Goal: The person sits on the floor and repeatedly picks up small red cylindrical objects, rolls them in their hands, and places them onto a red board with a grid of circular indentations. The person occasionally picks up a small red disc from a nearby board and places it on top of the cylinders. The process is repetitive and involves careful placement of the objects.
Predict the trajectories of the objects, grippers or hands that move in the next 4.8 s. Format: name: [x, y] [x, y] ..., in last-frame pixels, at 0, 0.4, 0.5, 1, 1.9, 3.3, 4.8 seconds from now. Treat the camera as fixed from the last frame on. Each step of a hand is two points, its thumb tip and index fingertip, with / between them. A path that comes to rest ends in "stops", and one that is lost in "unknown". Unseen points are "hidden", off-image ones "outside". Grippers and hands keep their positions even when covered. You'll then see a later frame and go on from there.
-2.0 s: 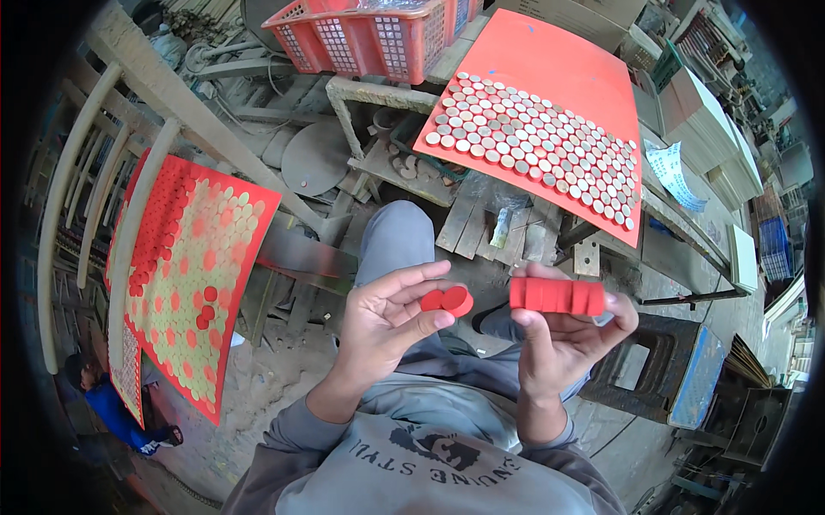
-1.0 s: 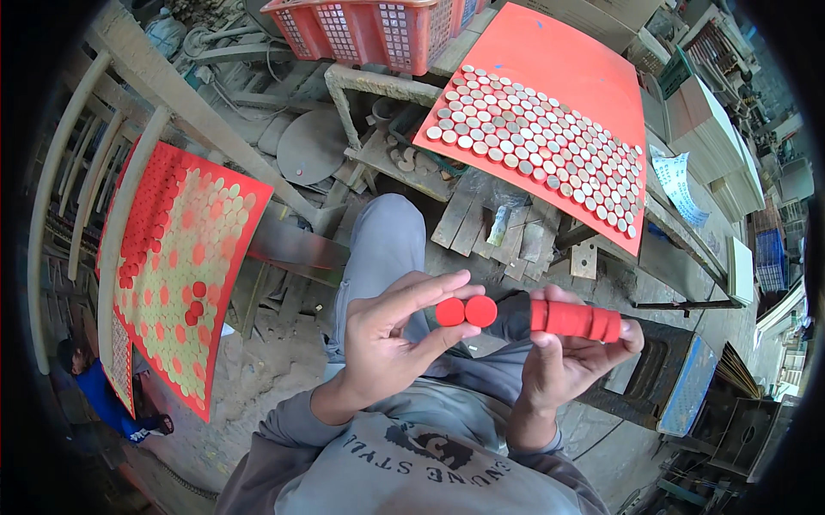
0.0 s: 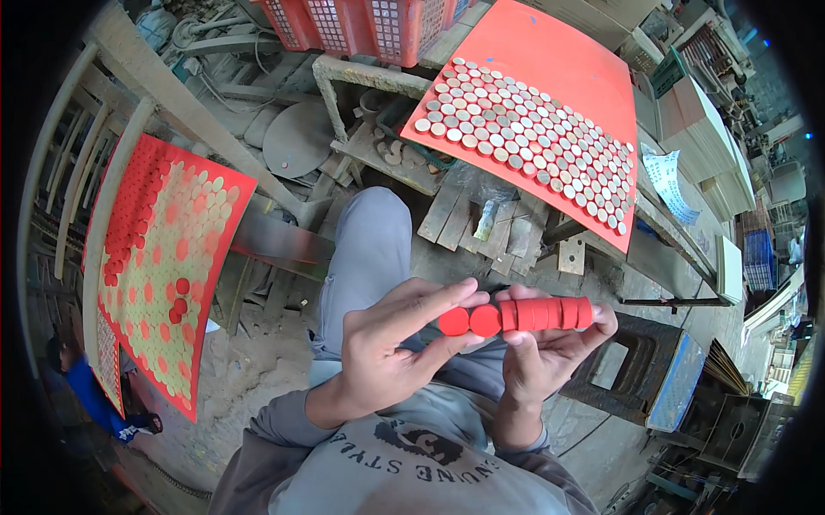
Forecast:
red wooden disc: [454, 322] [464, 320] [464, 323] [471, 326] [472, 319] [471, 320] [460, 316]
left hand: [471, 337]/[469, 279] [481, 336]/[482, 276] [482, 337]/[483, 278] [484, 340]/[491, 283] [485, 333]/[490, 271] [488, 335]/[487, 263] [477, 332]/[471, 255]
right hand: [508, 333]/[585, 311] [520, 331]/[598, 310] [519, 333]/[595, 310] [526, 337]/[600, 313] [522, 333]/[594, 302] [520, 339]/[590, 313] [494, 338]/[576, 320]

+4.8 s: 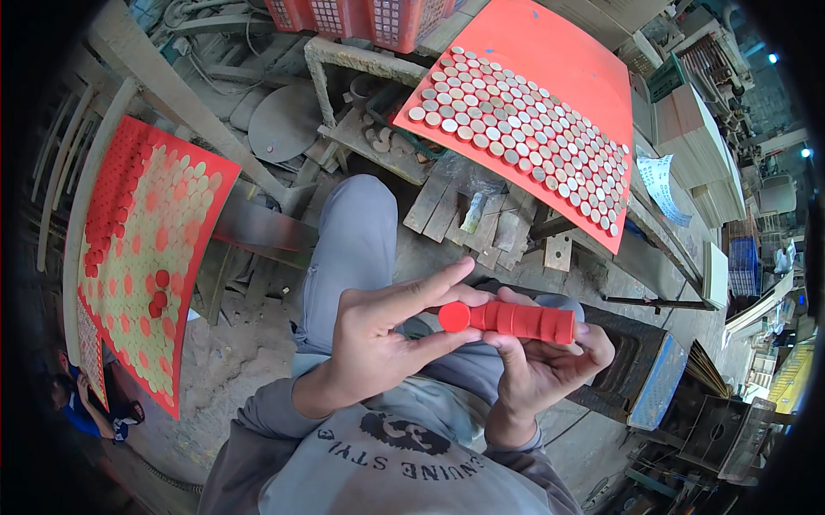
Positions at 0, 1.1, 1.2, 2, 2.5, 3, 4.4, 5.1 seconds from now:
stack of red wooden discs: [528, 322] [540, 323] [540, 322] [550, 292] [459, 257] [460, 251] [471, 250] [499, 273]
red wooden disc: [454, 317] [464, 310] [465, 308] [397, 188] [398, 158] hidden [653, 176] [653, 176]
left hand: [469, 334]/[467, 255] [459, 333]/[461, 292] [460, 329]/[458, 292] [393, 180]/[401, 165] [404, 163]/[401, 142] [650, 180]/[654, 167] [668, 184]/[673, 157] [479, 287]/[515, 243]
right hand: [487, 340]/[571, 324] [499, 334]/[587, 329] [502, 332]/[587, 326] [528, 303]/[583, 290] [446, 268]/[474, 250] [448, 261]/[474, 243] [459, 263]/[487, 242] [489, 292]/[516, 254]

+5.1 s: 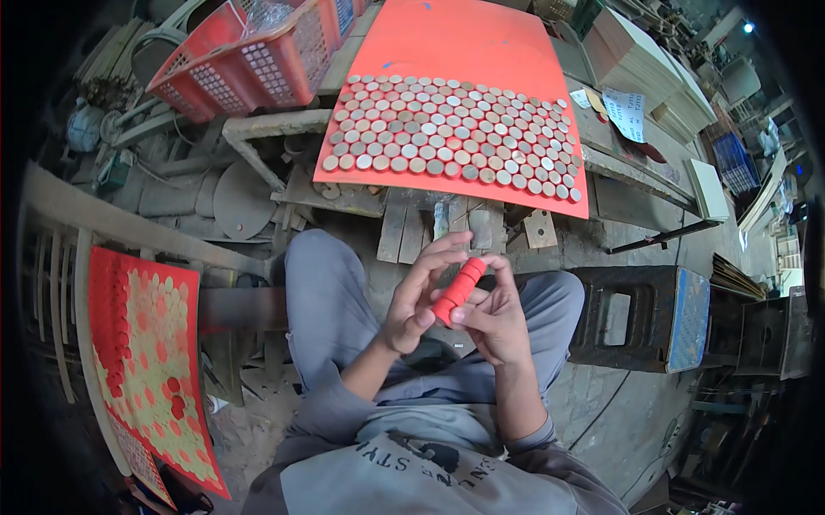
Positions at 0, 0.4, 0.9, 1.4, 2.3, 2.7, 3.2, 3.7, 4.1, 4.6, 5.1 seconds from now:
stack of red wooden discs: [459, 290] [438, 321] [438, 309] hidden hidden hidden hidden hidden [466, 337] [463, 340] hidden
left hand: [433, 316]/[464, 254] [453, 348]/[465, 305] [437, 298]/[443, 306] [474, 336]/[482, 314] [468, 354]/[487, 320] [470, 347]/[486, 318] [476, 340]/[481, 317] [470, 326]/[487, 316] [468, 307]/[481, 317] [457, 297]/[469, 302] [476, 309]/[478, 301]
right hand: [457, 310]/[477, 261] [451, 325]/[444, 287] [452, 323]/[440, 308] [465, 346]/[457, 299] [467, 353]/[472, 311] [469, 349]/[465, 316] [456, 350]/[467, 307] [467, 346]/[475, 327] [460, 346]/[469, 331] [460, 348]/[461, 338] [582, 138]/[580, 125]

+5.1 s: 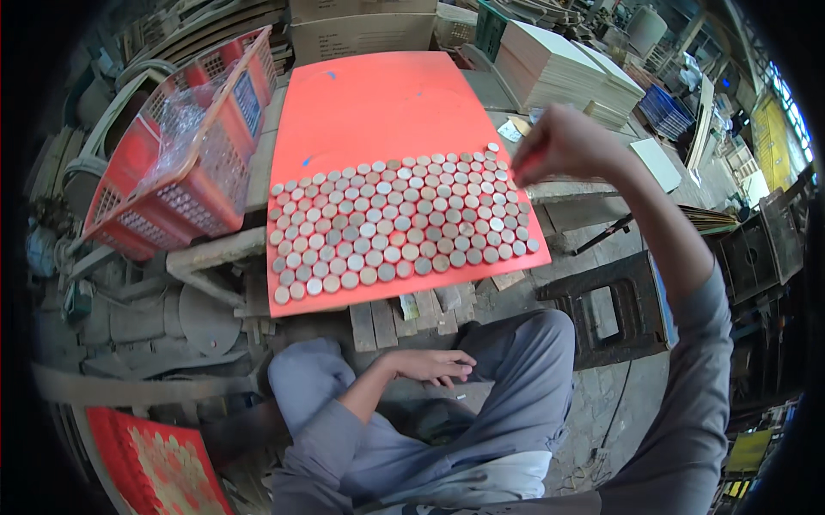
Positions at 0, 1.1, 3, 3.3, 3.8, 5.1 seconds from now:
stack of red wooden discs: hidden [471, 130] [455, 138] [444, 141] [442, 140] [415, 140]
left hand: [468, 376]/[467, 363] [461, 363]/[453, 348] [452, 369]/[440, 350] stops
right hand: [523, 188]/[518, 174] [481, 142]/[464, 136] [465, 146]/[459, 141] [456, 148]/[449, 145] [455, 150]/[447, 145] [423, 159]/[410, 152]

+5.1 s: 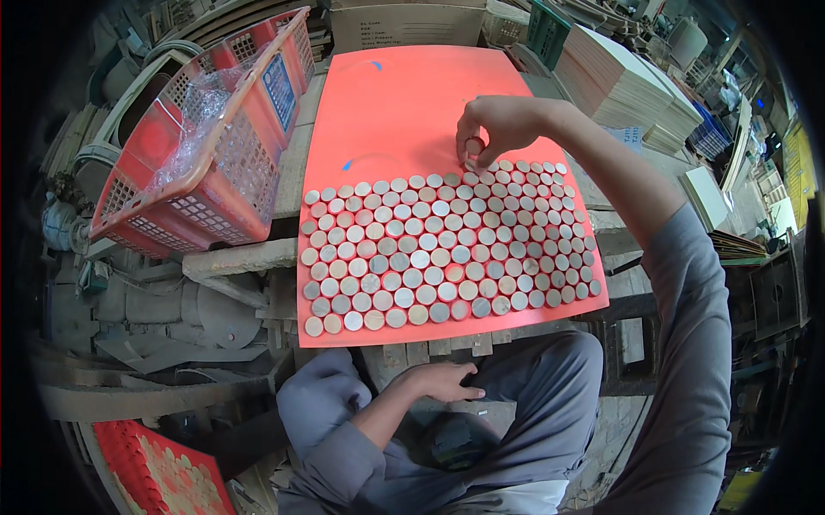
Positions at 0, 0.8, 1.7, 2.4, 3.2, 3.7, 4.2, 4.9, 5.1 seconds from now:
stack of red wooden discs: [474, 149] [455, 157] [506, 167] stops
right hand: [482, 172]/[467, 162] [454, 156]/[447, 150] [459, 131]/[473, 141] [490, 134]/[515, 157] [518, 131]/[543, 155] [519, 130]/[544, 156] [480, 136]/[493, 153] [452, 127]/[472, 142] [498, 251]/[495, 227]

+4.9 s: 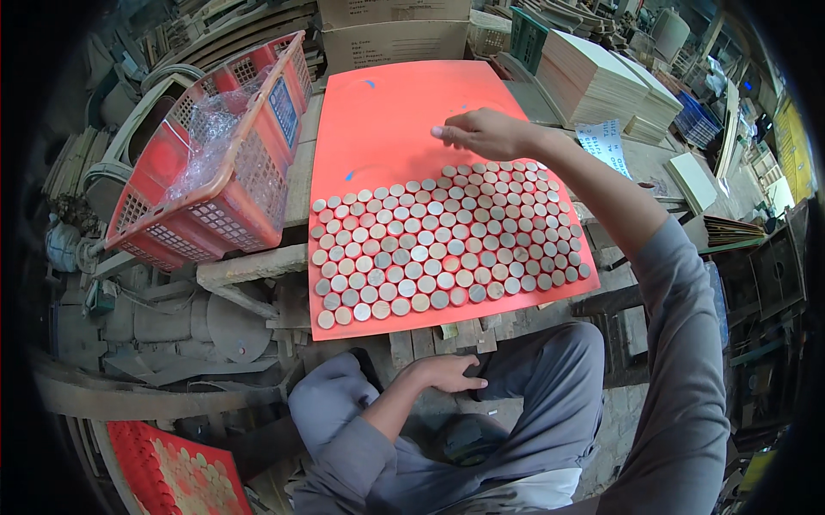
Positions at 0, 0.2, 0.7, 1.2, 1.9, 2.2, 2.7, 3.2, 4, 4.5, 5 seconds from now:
handful of red wooden discs: hidden hidden outside outside outside outside outside outside [494, 438] [429, 447] [421, 457]
red wooden disc: hidden hidden outside outside outside outside outside [440, 505] [479, 448] [498, 415] [435, 458]
left hand: [487, 386]/[474, 363] [481, 382]/[471, 361] [464, 392]/[460, 376] outside outside outside outside outside [476, 403]/[509, 389] [419, 418]/[447, 419] [400, 442]/[394, 400]
right hand: [435, 135]/[456, 147] [479, 234]/[477, 216] [457, 386]/[454, 385] [442, 377]/[446, 376] [451, 378]/[455, 375] [432, 398]/[435, 391] outside [437, 499]/[408, 507] [512, 437]/[505, 422] [498, 422]/[472, 399] [439, 469]/[437, 450]

